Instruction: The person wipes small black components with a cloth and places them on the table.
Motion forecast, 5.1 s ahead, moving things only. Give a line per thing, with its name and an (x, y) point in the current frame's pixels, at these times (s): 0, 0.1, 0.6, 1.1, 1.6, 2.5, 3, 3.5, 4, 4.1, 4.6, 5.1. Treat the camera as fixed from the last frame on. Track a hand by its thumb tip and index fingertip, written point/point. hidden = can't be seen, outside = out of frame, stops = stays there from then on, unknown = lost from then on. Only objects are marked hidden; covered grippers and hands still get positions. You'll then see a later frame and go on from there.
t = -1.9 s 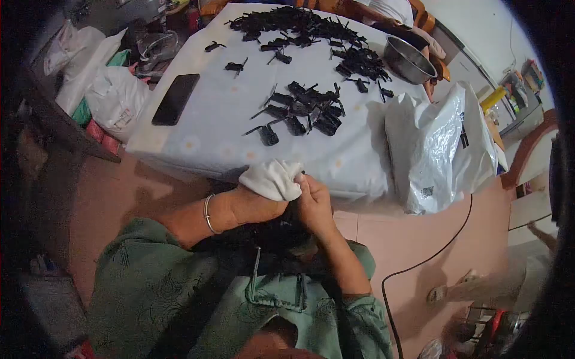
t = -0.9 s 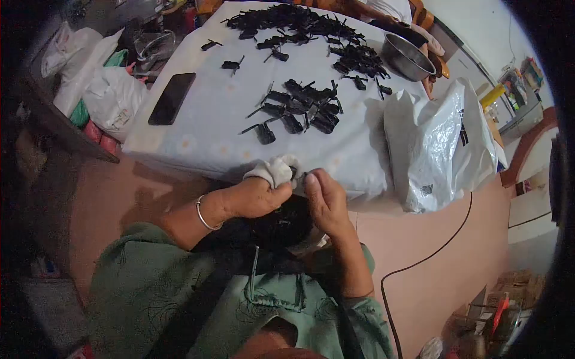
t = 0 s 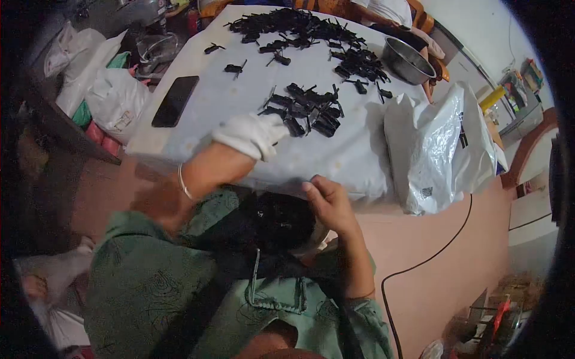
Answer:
white cloth: (252, 135) (255, 127) (274, 160) (278, 175) (269, 154) (277, 184) (273, 117) (270, 157) (279, 168) (276, 170) (276, 172) (277, 178)
small black component: (287, 152) (290, 154) (302, 163) (306, 173) (290, 153) (306, 185) hidden hidden hidden hidden hidden hidden
small black component: (275, 113) (275, 113) (275, 113) (275, 113) (275, 113) (275, 113) (287, 135) (301, 161) (307, 172) (305, 173) (306, 180) (307, 177)
left hand: (278, 145)/(284, 130) (271, 138)/(279, 131) (301, 171)/(305, 157) (302, 182)/(307, 169) (293, 168)/(297, 148) (301, 194)/(308, 177) (290, 120)/(295, 115) (306, 170)/(304, 152) (308, 186)/(306, 162) (304, 186)/(302, 168) (303, 191)/(306, 181) (302, 184)/(302, 172)
right hand: (308, 184)/(314, 195) (301, 187)/(308, 196) (296, 183)/(306, 183) (307, 175)/(306, 188) (306, 185)/(305, 181) (312, 187)/(314, 200) (312, 176)/(315, 182) (301, 181)/(302, 188) (304, 189)/(314, 193) (304, 189)/(314, 191) (312, 179)/(318, 185) (305, 178)/(306, 189)

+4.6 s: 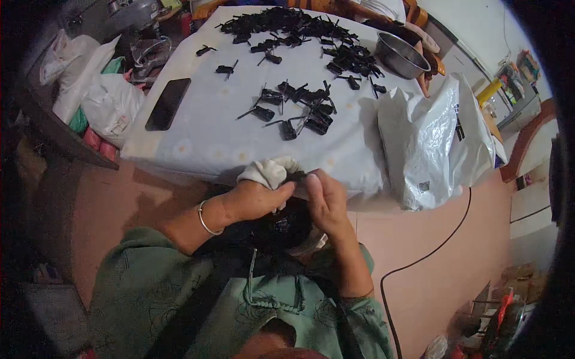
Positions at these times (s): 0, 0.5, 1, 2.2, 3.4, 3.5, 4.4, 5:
white cloth: (267, 171) (268, 177) (270, 172) (279, 123) (276, 177) (275, 176) (274, 160) (280, 173)
small black component: (287, 130) (287, 130) (287, 130) hidden (308, 172) (304, 172) (296, 162) (306, 172)
left hand: (295, 189)/(298, 179) (294, 182)/(293, 171) (290, 181)/(296, 166) (291, 132)/(297, 128) (302, 180)/(304, 173) (302, 183)/(297, 179) (293, 170)/(299, 154) (300, 184)/(305, 177)
right hand: (304, 177)/(310, 183) (297, 176)/(298, 188) (301, 181)/(302, 181) (310, 175)/(312, 186) (303, 176)/(305, 185) (302, 174)/(300, 185) (310, 187)/(308, 190) (304, 179)/(305, 188)

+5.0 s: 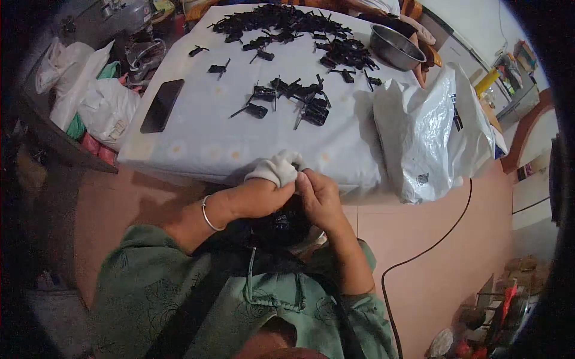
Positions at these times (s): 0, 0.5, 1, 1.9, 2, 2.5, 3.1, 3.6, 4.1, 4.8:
white cloth: (273, 170) (240, 123) (256, 126) (269, 173) (267, 173) (272, 169) (270, 180) (259, 155) (265, 159) (268, 171)
small black component: (256, 110) (267, 117) (279, 124) (295, 170) (295, 170) (295, 168) (296, 178) hidden hidden hidden
small black component: (264, 92) (264, 92) (264, 92) (264, 92) (264, 92) (264, 92) (264, 92) (278, 127) (294, 166) (297, 169)
left hand: (294, 179)/(299, 172) (262, 131)/(270, 122) (280, 128)/(283, 115) (295, 179)/(301, 166) (295, 176)/(301, 158) (292, 179)/(299, 165) (291, 193)/(295, 182) (281, 162)/(293, 150) (299, 192)/(307, 173) (295, 181)/(294, 175)
right hand: (299, 174)/(300, 184) (306, 176)/(309, 190) (290, 178)/(298, 180) (298, 171)/(298, 181) (299, 172)/(298, 181) (301, 178)/(303, 179) (296, 179)/(297, 189) (313, 173)/(315, 174) (306, 185)/(305, 179) (299, 174)/(300, 183)

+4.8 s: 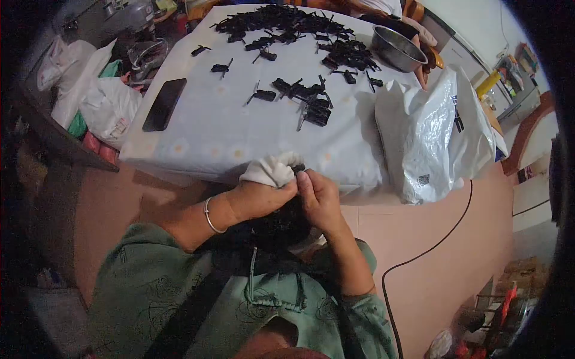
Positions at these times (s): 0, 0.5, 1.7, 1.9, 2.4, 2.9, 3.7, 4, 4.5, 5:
white cloth: (270, 171) (263, 170) (259, 160) (242, 95) (250, 88) (254, 87) (276, 165) (279, 168) (263, 151) (277, 166)
small black component: (265, 94) (265, 94) (265, 94) (265, 94) (274, 96) (283, 116) (306, 168) (310, 165) (289, 147) (303, 167)
left hand: (297, 181)/(296, 175) (292, 174)/(295, 156) (281, 170)/(285, 153) (262, 101)/(269, 85) (266, 94)/(269, 92) (273, 91)/(273, 90) (303, 179)/(307, 169) (306, 174)/(303, 171) (293, 160)/(294, 143) (295, 180)/(304, 171)
right hand: (300, 174)/(302, 182) (299, 173)/(296, 180) (304, 180)/(305, 195) (300, 178)/(303, 191) (294, 178)/(299, 186) (301, 172)/(304, 179) (314, 165)/(319, 174) (305, 170)/(305, 179) (305, 171)/(304, 172) (304, 174)/(307, 176)

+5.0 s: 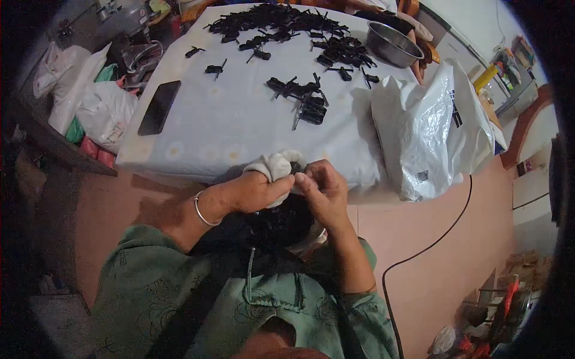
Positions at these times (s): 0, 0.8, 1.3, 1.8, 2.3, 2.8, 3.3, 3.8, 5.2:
white cloth: (272, 166) (270, 173) (297, 109) (291, 122) (269, 109) (282, 137) (275, 142) (276, 129) (273, 162)
small black component: (314, 109) (314, 109) (307, 109) (301, 110) (294, 110) (310, 142) (306, 142) (305, 132) (299, 163)
left hand: (290, 180)/(300, 171) (296, 181)/(296, 174) (310, 118)/(313, 118) (307, 134)/(301, 133) (295, 118)/(292, 115) (306, 147)/(308, 137) (301, 151)/(306, 139) (303, 142)/(308, 132) (296, 172)/(308, 160)
right hand: (300, 174)/(304, 176) (310, 173)/(312, 190) (319, 165)/(319, 178) (316, 161)/(316, 173) (315, 162)/(316, 170) (313, 144)/(316, 149) (308, 148)/(310, 156) (313, 144)/(318, 151) (303, 168)/(308, 167)

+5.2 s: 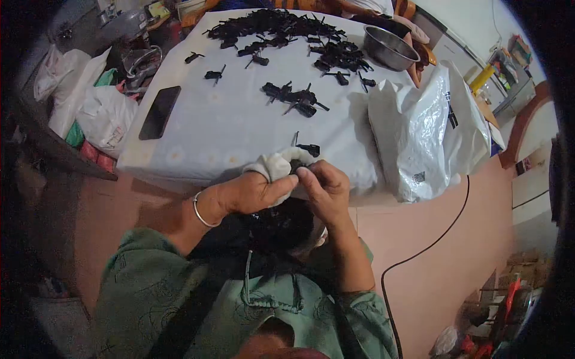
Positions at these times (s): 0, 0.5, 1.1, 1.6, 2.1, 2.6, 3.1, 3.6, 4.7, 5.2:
white cloth: (271, 166) (270, 172) (278, 144) (277, 149) (272, 166) (261, 145) (275, 160) (274, 165) (277, 169) (272, 171)
small black component: (308, 150) (308, 150) (307, 153) (309, 153) (302, 161) (285, 143) (299, 161) (299, 163) stops
left hand: (294, 176)/(306, 163) (290, 182)/(293, 175) (297, 151)/(306, 139) (299, 160)/(305, 151) (300, 168)/(301, 159) (290, 153)/(290, 142) (295, 171)/(298, 169) (294, 176)/(306, 158) (296, 186)/(299, 178) (293, 191)/(297, 177)
right hand: (301, 172)/(306, 170) (290, 174)/(294, 184) (315, 162)/(319, 146) (310, 162)/(317, 164) (303, 164)/(304, 175) (301, 167)/(301, 163) (298, 170)/(305, 174) (300, 170)/(305, 173) (297, 167)/(297, 180) (297, 169)/(295, 183)

